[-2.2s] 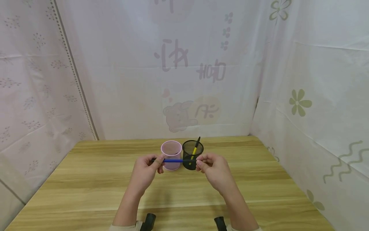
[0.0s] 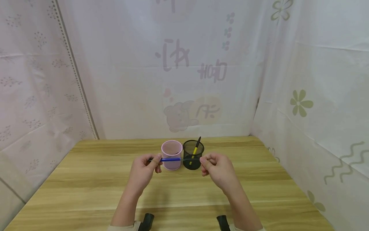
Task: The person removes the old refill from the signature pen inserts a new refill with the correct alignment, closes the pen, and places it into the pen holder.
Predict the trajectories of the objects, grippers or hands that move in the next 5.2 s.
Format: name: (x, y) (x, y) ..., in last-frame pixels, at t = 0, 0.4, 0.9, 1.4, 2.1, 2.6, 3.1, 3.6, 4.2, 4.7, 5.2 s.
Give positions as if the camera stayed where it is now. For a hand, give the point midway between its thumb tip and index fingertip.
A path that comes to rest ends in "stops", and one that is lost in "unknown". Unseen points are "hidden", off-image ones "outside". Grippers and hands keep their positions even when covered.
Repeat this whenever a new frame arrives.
blue pen barrel: (164, 160) (165, 161) (162, 161) (158, 162) (159, 162) (159, 163) (160, 169) (165, 183) (170, 188) stops
black pen grip section: (196, 159) (198, 159) (200, 158) (201, 158) (201, 158) (202, 157) (203, 157) stops
thin pen refill: (186, 160) (187, 159) (188, 158) (190, 158) stops
small black pen part: hidden hidden hidden hidden hidden hidden hidden hidden hidden (182, 189) (194, 193)
left hand: (168, 161) (168, 161) (164, 161) (161, 160) (161, 161) (160, 161) (162, 166) (168, 178) (170, 184) (171, 187) (172, 187)
right hand: (207, 161) (209, 161) (211, 160) (212, 160) (213, 160) (213, 160) (214, 159) stops

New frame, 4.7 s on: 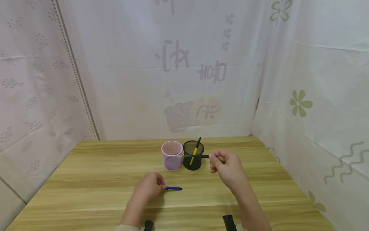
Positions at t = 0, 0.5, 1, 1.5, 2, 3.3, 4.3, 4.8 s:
small black pen part: (181, 189) (193, 193) (193, 193) (193, 193) (193, 193) (195, 193) hidden hidden
left hand: (171, 187) (172, 188) (174, 188) (185, 187) (201, 193) (197, 192) (201, 193) (194, 190)

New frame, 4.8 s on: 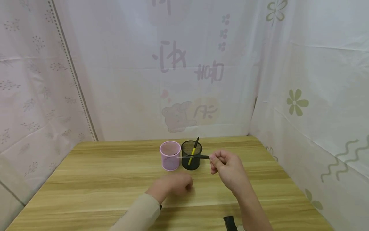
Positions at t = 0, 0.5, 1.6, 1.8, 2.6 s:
left hand: (192, 190) (188, 190) (183, 190) (183, 189) (186, 158)

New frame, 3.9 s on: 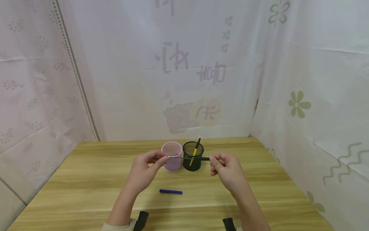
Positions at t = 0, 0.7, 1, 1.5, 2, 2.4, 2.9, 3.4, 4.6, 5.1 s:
thin pen refill: (180, 158) (176, 164) (177, 169) (179, 174) (181, 177) stops
thin pen refill: hidden (172, 158) (172, 158) (172, 158) (172, 158) (172, 158) hidden hidden hidden (173, 139)
left hand: (174, 159) (175, 163) (179, 168) (179, 174) (179, 175) (181, 173) (186, 157) (184, 150) (181, 152) (183, 134)

